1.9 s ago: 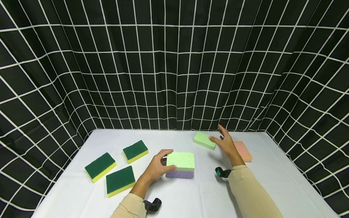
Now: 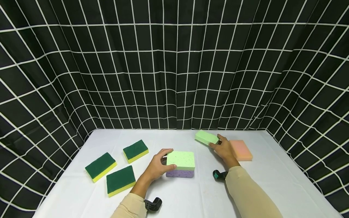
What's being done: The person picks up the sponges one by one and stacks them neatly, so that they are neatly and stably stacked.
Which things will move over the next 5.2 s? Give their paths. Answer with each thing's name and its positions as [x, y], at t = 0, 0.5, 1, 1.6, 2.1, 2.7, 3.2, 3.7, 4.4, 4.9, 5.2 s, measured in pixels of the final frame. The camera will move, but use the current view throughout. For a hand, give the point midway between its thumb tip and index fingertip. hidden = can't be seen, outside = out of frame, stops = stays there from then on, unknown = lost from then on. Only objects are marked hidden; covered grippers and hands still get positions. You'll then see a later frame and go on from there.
light green sponge: [207, 138] [210, 135] [212, 133] [214, 129] [214, 127] [210, 128] [201, 131] [191, 136] [185, 142] [183, 147] [182, 150]
right hand: [218, 139] [221, 137] [225, 135] [228, 132] [229, 130] [225, 132] [218, 135] [207, 138] [199, 143] [196, 147] [195, 149]

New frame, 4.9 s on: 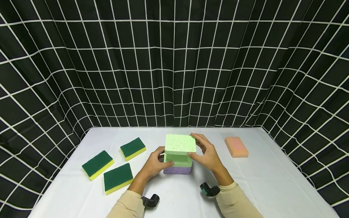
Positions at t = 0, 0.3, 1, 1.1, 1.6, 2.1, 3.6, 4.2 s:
light green sponge: [181, 145] [179, 147] [178, 151] stops
right hand: [193, 144] [192, 146] [190, 150] [190, 150] [190, 152] stops

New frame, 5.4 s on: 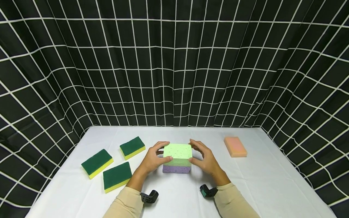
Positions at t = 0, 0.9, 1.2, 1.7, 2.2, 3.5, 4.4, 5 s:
pink-orange sponge: [235, 147] [235, 147] [235, 147] [235, 147] [236, 147] [239, 141] [238, 132] [234, 125]
right hand: [193, 150] [227, 131] [244, 131] [248, 139] [246, 146] [247, 147] [250, 138] [248, 131]

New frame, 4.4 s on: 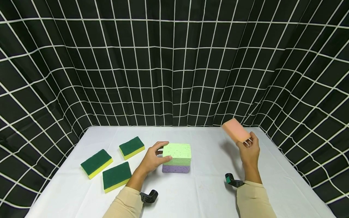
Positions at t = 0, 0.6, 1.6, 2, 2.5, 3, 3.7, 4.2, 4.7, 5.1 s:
pink-orange sponge: [236, 131] [234, 124] [213, 124] [199, 129] [186, 134] [181, 139] [177, 145] stops
right hand: [249, 137] [247, 130] [228, 129] [216, 132] [202, 135] [195, 138] [192, 144] stops

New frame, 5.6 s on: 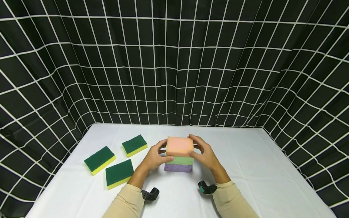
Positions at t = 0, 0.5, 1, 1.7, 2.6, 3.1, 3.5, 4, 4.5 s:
green and yellow scouring sponge: [120, 174] [120, 174] [120, 174] [120, 174] [120, 174] [120, 174] [120, 175] [120, 174] [120, 166]
left hand: [174, 148] [171, 145] [160, 141] [136, 145] [122, 161] [119, 164] [117, 169] [116, 174] [114, 166]

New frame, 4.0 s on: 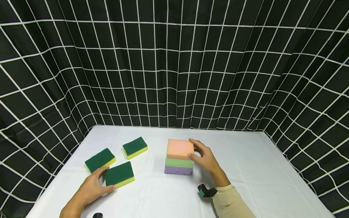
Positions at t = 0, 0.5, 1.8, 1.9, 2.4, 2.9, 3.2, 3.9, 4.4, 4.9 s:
green and yellow scouring sponge: [119, 175] [120, 167] [129, 155] [132, 152] [145, 144] [160, 138] [168, 137] [178, 139] [181, 141] [182, 142]
left hand: [116, 176] [114, 168] [123, 157] [125, 155] [139, 145] [154, 138] [161, 137] [172, 138] [176, 140] [177, 140]

